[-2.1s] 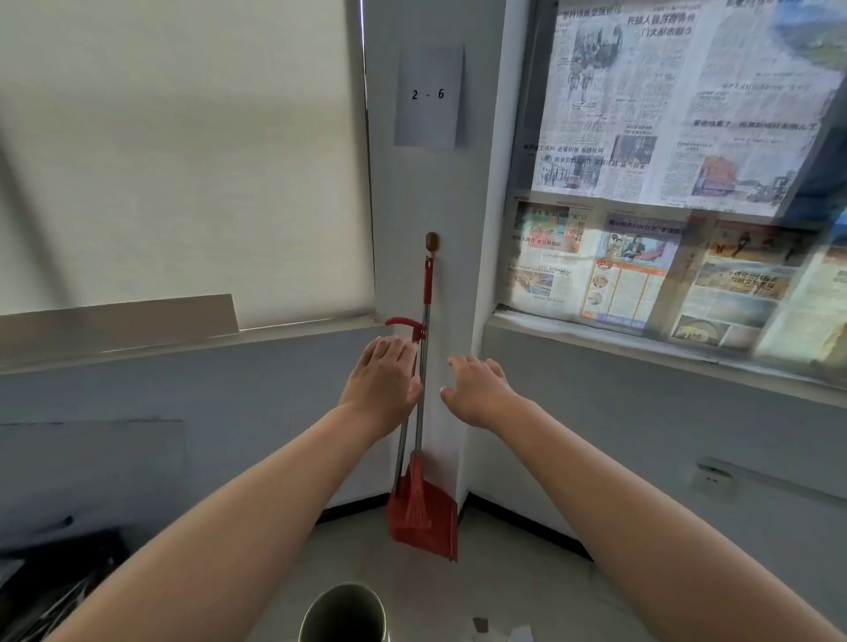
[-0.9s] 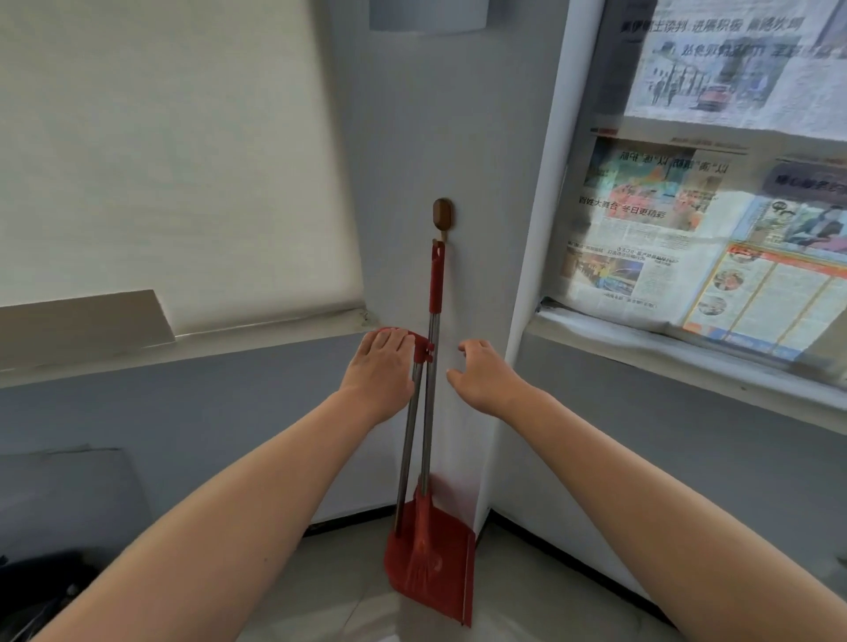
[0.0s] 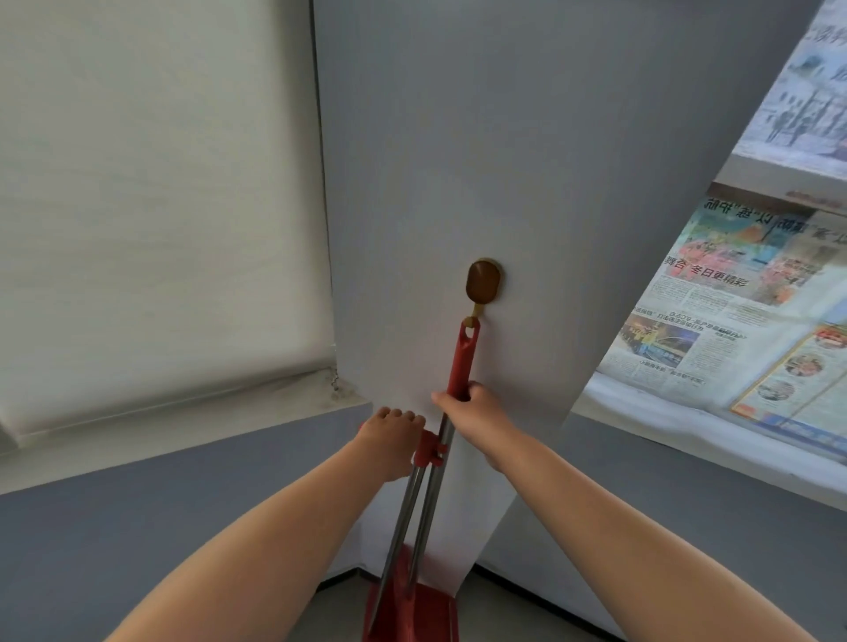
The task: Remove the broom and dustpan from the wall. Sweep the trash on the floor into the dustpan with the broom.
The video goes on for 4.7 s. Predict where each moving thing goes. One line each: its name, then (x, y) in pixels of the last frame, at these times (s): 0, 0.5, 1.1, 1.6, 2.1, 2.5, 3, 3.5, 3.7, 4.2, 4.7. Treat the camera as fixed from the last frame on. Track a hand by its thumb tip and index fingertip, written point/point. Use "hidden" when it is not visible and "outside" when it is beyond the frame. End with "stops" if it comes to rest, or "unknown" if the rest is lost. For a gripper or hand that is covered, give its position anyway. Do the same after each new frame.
red broom with metal handle: (434, 483) (430, 527) outside outside outside outside outside outside outside outside outside
red long-handled dustpan: (413, 612) outside outside outside hidden hidden outside outside outside outside outside
left hand: (409, 452)/(415, 421) (423, 519)/(401, 505) outside outside outside outside outside outside outside outside outside
right hand: (437, 392)/(444, 393) (428, 412)/(432, 438) outside outside unknown

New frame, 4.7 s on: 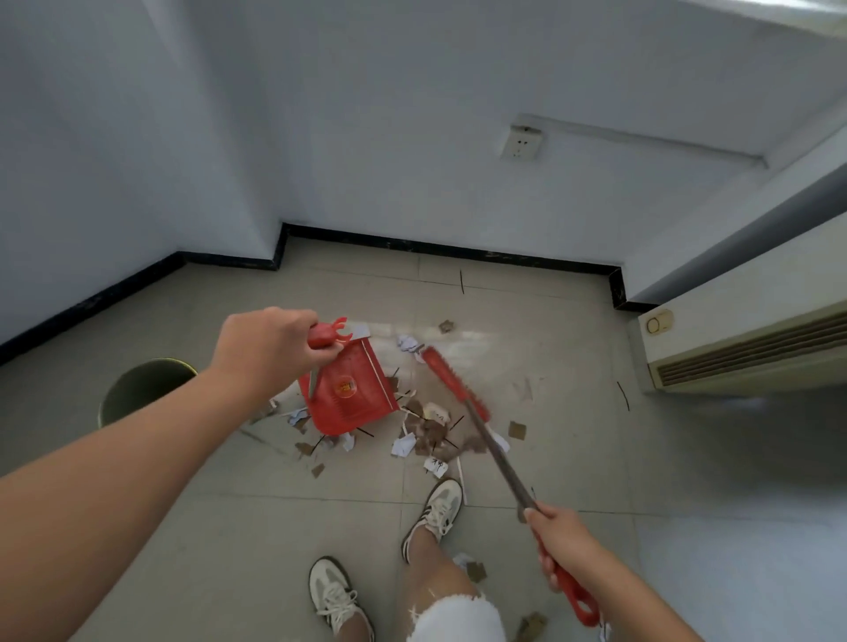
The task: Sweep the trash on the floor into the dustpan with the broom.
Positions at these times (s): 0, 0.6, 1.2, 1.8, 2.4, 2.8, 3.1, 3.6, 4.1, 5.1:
red broom with metal handle: (491, 446) (509, 293) (501, 368) (483, 445) (311, 392) (405, 457) (410, 469) (277, 465) (424, 462) (384, 442)
red long-handled dustpan: (345, 388) (420, 293) (408, 310) (249, 520) (166, 555) (137, 569) (94, 640) outside outside (215, 504)
pile of paper and cardboard scraps: (423, 430) (422, 434) (422, 434) (422, 434) (422, 434) (366, 483) (347, 522) (347, 522) (380, 499) (376, 488)
left hand: (346, 351)/(296, 355) (400, 272)/(357, 283) (368, 321)/(324, 336) (200, 501)/(136, 521) (79, 587)/outside (62, 609)/outside outside outside outside (170, 506)/(128, 527)
right hand: (534, 517)/(522, 512) (521, 329)/(525, 315) (553, 414)/(533, 398) (565, 521)/(552, 484) (345, 420)/(348, 427) (489, 470)/(471, 460) (511, 495)/(490, 494) (337, 481)/(333, 480) (530, 457)/(499, 453) (447, 501)/(435, 483)

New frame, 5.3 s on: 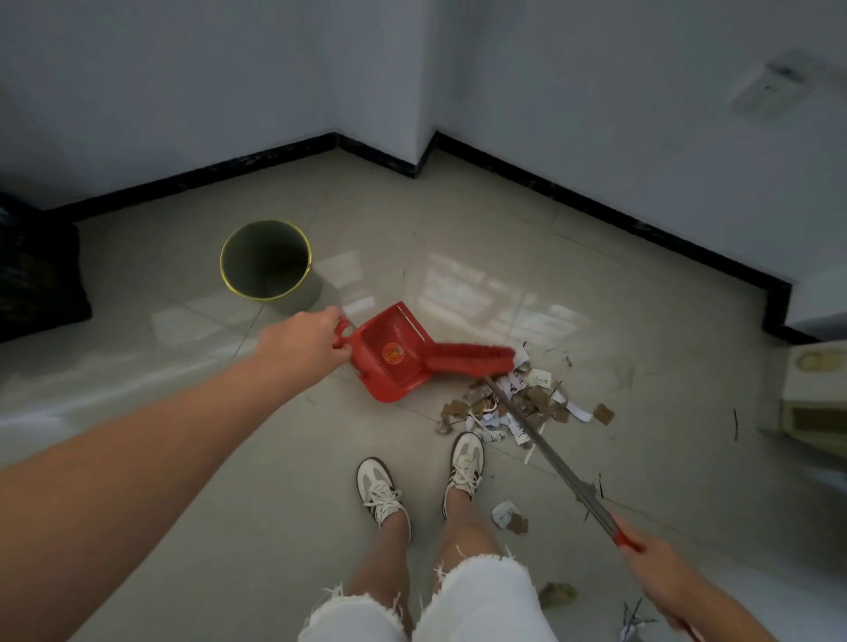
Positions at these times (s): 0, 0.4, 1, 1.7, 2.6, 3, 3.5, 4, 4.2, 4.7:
red broom with metal handle: (545, 447) (629, 484) outside outside (680, 536) outside outside outside outside (624, 593)
red long-handled dustpan: (390, 353) (459, 359) outside outside (615, 321) (753, 478) outside outside outside (744, 475)
pile of paper and cardboard scraps: (510, 404) (500, 405) (500, 405) (500, 405) (576, 436) (487, 415) (487, 415) (487, 415) (487, 415) (602, 492)
left hand: (357, 343)/(340, 344) (452, 291)/(427, 289) (826, 347)/(823, 323) outside (604, 272)/(602, 249) (740, 426)/(746, 401) outside outside (824, 637)/(832, 619) (744, 427)/(745, 405)
right hand: (626, 545)/(605, 513) outside/(688, 626) outside outside (701, 641)/(699, 606) outside outside outside outside (567, 640)/(559, 624)

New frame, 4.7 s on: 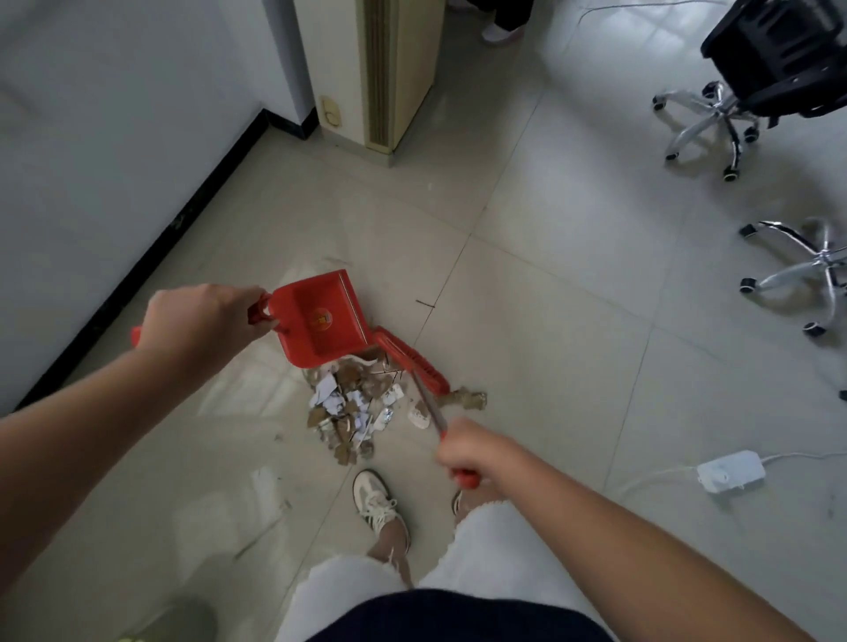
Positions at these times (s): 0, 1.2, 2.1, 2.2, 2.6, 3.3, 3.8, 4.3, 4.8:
red broom with metal handle: (429, 401) (386, 420) (467, 291) (456, 310) (403, 395) (344, 295) (317, 282) (348, 386) (326, 495)
red long-handled dustpan: (319, 319) (204, 415) (223, 391) (227, 387) (211, 399) (146, 439) (202, 468) (232, 589) outside
pile of paper and cardboard scraps: (353, 404) (314, 440) (315, 398) (315, 398) (323, 400) (328, 400) (328, 400) (330, 432) (345, 574)
left hand: (272, 319)/(255, 311) (151, 417)/(128, 420) (153, 423)/(138, 417) (155, 424)/(141, 415) (130, 436)/(115, 425) (63, 500)/(44, 494) (132, 563)/(110, 575) outside outside
right hand: (455, 461)/(447, 463) (384, 468)/(376, 462) (503, 338)/(491, 341) (492, 355)/(480, 352) (458, 452)/(443, 440) (408, 325)/(396, 326) (372, 283)/(381, 288) (412, 368)/(415, 366) (395, 456)/(387, 460)

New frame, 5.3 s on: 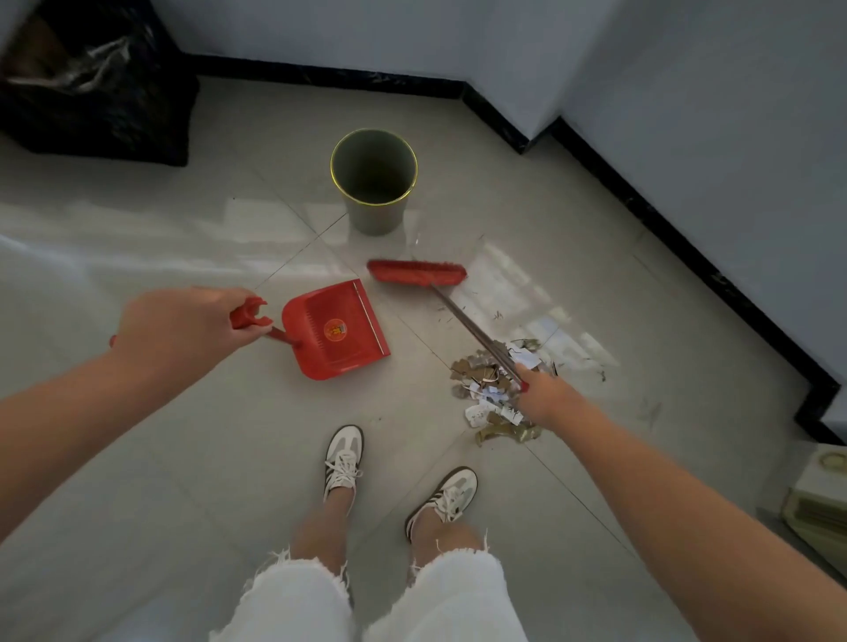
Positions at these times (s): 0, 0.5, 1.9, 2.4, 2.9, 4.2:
red broom with metal handle: (470, 326) (600, 389) (697, 432) (629, 420) (531, 405) (429, 391)
red long-handled dustpan: (333, 330) (366, 335) (459, 393) (464, 356) (446, 349) (388, 341)
pile of paper and cardboard scraps: (499, 390) (551, 403) (574, 418) (554, 392) (492, 382) (403, 359)
left hand: (264, 325)/(247, 312) (280, 318)/(251, 305) (448, 358)/(435, 340) (443, 341)/(427, 327) (447, 315)/(435, 301) (351, 324)/(337, 309)
right hand: (536, 399)/(521, 370) (733, 459)/(693, 420) (779, 516)/(772, 524) (675, 481)/(657, 472) (556, 468)/(536, 451) (420, 463)/(414, 453)

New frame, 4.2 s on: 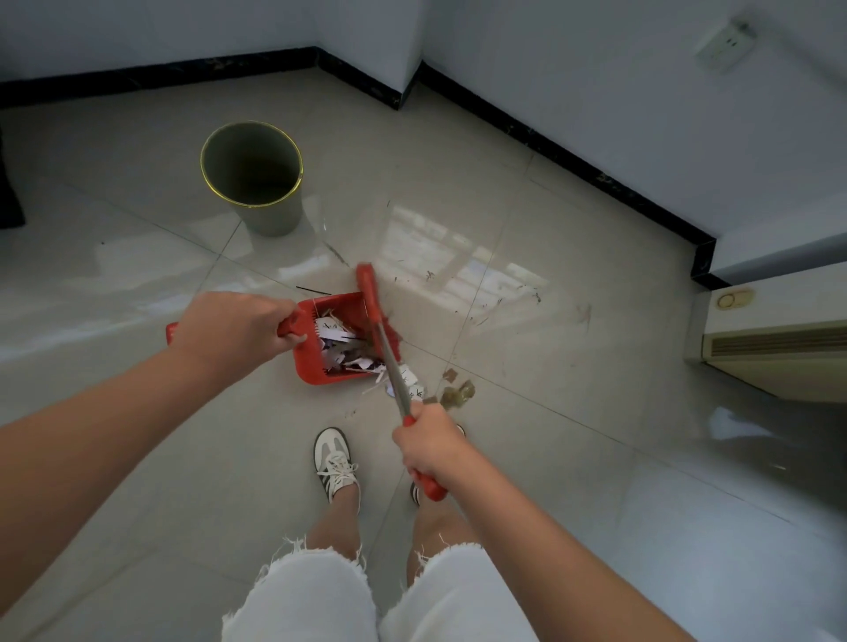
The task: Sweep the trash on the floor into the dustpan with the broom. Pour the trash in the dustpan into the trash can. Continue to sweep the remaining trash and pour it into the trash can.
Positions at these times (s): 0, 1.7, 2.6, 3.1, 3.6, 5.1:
red broom with metal handle: (394, 371) hidden hidden hidden hidden (555, 484)
red long-handled dustpan: (339, 339) hidden hidden hidden hidden (333, 476)
pile of paper and cardboard scraps: (360, 351) hidden hidden (262, 202) stops

